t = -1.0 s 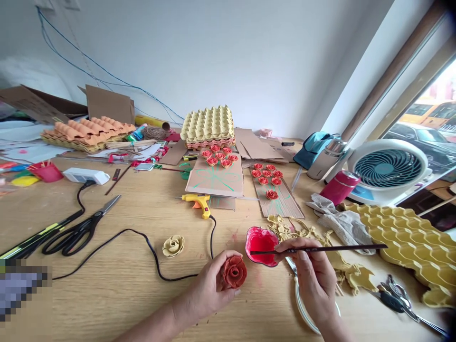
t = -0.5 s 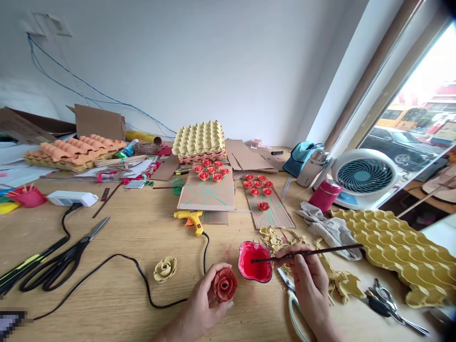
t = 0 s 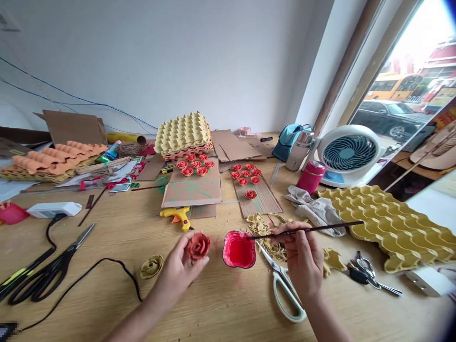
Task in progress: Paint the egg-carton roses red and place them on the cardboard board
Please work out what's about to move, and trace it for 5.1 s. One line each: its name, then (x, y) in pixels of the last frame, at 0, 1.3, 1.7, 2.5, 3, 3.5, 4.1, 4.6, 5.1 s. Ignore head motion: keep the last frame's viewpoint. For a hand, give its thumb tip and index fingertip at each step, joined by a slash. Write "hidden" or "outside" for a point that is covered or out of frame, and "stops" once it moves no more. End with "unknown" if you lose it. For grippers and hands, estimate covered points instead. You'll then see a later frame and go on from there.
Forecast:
red egg-carton rose: (199, 245) hidden (267, 192) stops
yellow egg-carton rose: (152, 266) (152, 266) (152, 266) (152, 266) (159, 262) (173, 257) (217, 282) stops
long dark paintbrush: (305, 230) hidden hidden (300, 239) (299, 231) (299, 232) (271, 247) (274, 248) (286, 238)

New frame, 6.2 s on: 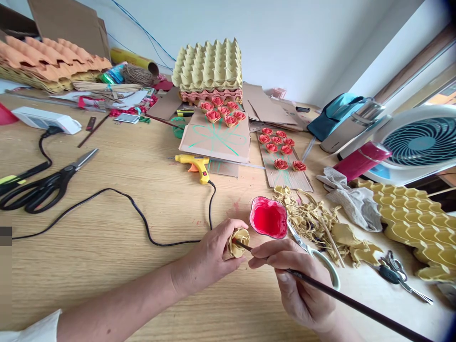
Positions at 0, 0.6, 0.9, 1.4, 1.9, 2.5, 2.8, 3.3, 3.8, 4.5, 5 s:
long dark paintbrush: (321, 286) (305, 288) (310, 290) (304, 290) (331, 283) (343, 281) (345, 288) (341, 291) (338, 291) (346, 291) (360, 240)
left hand: (246, 256)/(246, 236) (239, 257)/(246, 236) (242, 256)/(247, 238) (238, 257)/(247, 236) (239, 259)/(248, 238) (242, 258)/(248, 239) (240, 258)/(247, 235) (243, 260)/(247, 236) (246, 263)/(247, 235) (245, 260)/(246, 233) (234, 252)/(243, 228)
right hand: (278, 276)/(264, 269) (281, 288)/(269, 277) (272, 279)/(261, 270) (281, 287)/(265, 279) (292, 282)/(277, 273) (299, 274)/(283, 270) (301, 280)/(281, 277) (296, 284)/(277, 279) (297, 285)/(278, 279) (301, 282)/(278, 277) (304, 237)/(295, 226)

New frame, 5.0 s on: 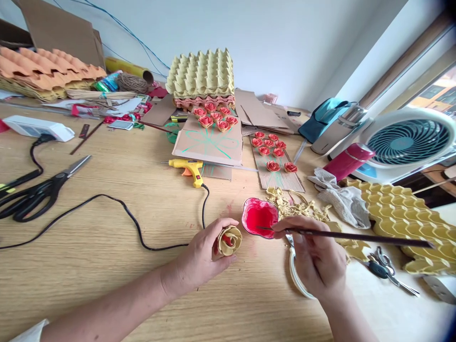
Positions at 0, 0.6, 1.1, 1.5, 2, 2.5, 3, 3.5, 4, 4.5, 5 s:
yellow egg-carton rose: (229, 240) (226, 237) (229, 238) (229, 241) (229, 240) (226, 235) (224, 235) (225, 235) (229, 241) (228, 249) (229, 250)
long dark paintbrush: (342, 236) (311, 216) (315, 276) (323, 274) (327, 271) (341, 249) (311, 223) (331, 230) (338, 241) (329, 241) (327, 241)
left hand: (228, 254)/(236, 230) (227, 252)/(232, 225) (230, 253)/(236, 228) (231, 255)/(237, 231) (232, 257)/(236, 231) (240, 258)/(235, 227) (238, 262)/(232, 225) (240, 257)/(232, 226) (232, 259)/(243, 239) (220, 267)/(247, 245) (223, 271)/(247, 246)
right hand: (292, 235)/(283, 225) (285, 224)/(281, 227) (286, 274)/(277, 269) (284, 266)/(275, 264) (289, 263)/(278, 263) (311, 239)/(298, 241) (285, 227)/(272, 227) (293, 233)/(279, 227) (306, 243)/(299, 240) (295, 246)/(291, 241) (293, 247)/(288, 244)

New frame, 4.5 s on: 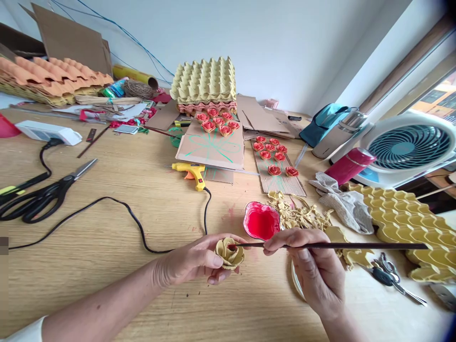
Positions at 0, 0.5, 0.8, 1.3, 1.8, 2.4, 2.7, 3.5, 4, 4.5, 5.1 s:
yellow egg-carton rose: (229, 253) (230, 253) (231, 245) (230, 242) (227, 237) (228, 237) (228, 238) (230, 243) stops
long dark paintbrush: (330, 245) (328, 245) (335, 267) (308, 284) (339, 253) (309, 227) (345, 256) (292, 288) (303, 290) (318, 287) (323, 288)
left hand: (222, 270)/(248, 249) (225, 275)/(249, 250) (240, 267)/(246, 238) (245, 265)/(239, 234) (235, 260)/(234, 224) (233, 255)/(234, 223) (233, 256)/(235, 226) (228, 257)/(236, 233) (226, 257)/(236, 238) (227, 259)/(236, 238) (226, 255)/(236, 233)
right hand: (296, 250)/(292, 245) (294, 251)/(289, 248) (293, 262)/(281, 257) (287, 283)/(278, 276) (290, 244)/(279, 240) (285, 233)/(279, 236) (310, 252)/(298, 250) (268, 285)/(258, 274) (273, 287)/(259, 273) (279, 281)/(265, 274) (277, 280)/(265, 273)

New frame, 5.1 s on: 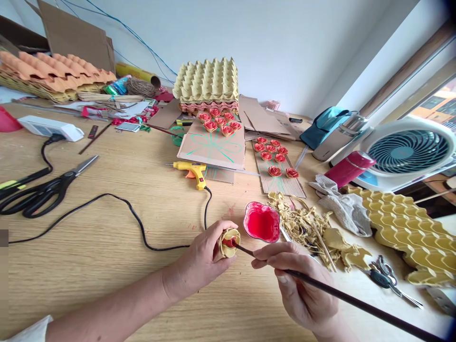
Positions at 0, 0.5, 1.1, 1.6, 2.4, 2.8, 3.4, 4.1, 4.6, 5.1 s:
long dark paintbrush: (322, 287) (288, 292) (303, 289) (333, 247) (309, 284) (282, 287) (286, 284) (278, 284) (283, 284) (282, 288)
right hand: (278, 279)/(265, 272) (267, 282)/(253, 274) (274, 281)/(262, 273) (289, 242)/(279, 223) (297, 292)/(277, 280) (275, 297)/(258, 286) (276, 291)/(260, 281) (269, 290)/(252, 280) (272, 288)/(258, 282) (279, 301)/(261, 289)

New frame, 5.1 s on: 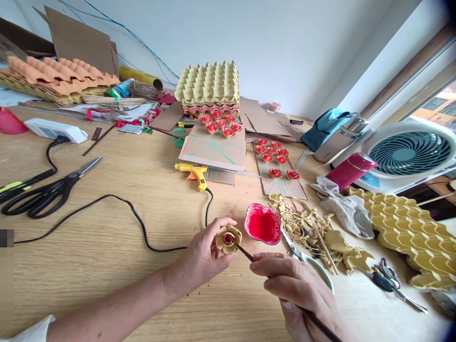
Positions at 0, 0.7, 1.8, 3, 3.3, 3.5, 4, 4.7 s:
long dark paintbrush: (284, 290) (340, 269) (344, 264) (315, 223) (320, 223) (352, 231) (367, 235) (364, 231)
small yellow egg-carton scrap: hidden hidden hidden hidden hidden hidden (273, 194) (280, 179)
left hand: (233, 255)/(234, 229) (231, 251)/(233, 226) (233, 252)/(232, 227) (226, 253)/(230, 228) (220, 252)/(233, 235) (213, 252)/(228, 229) (265, 192)/(271, 195) (270, 179)/(273, 184)
right hand: (281, 303)/(262, 290) (295, 258)/(286, 259) (301, 249)/(294, 251) (300, 213)/(290, 210) (304, 212)/(294, 210) (323, 209)/(311, 208) (334, 208)/(321, 208) (333, 209)/(320, 209)

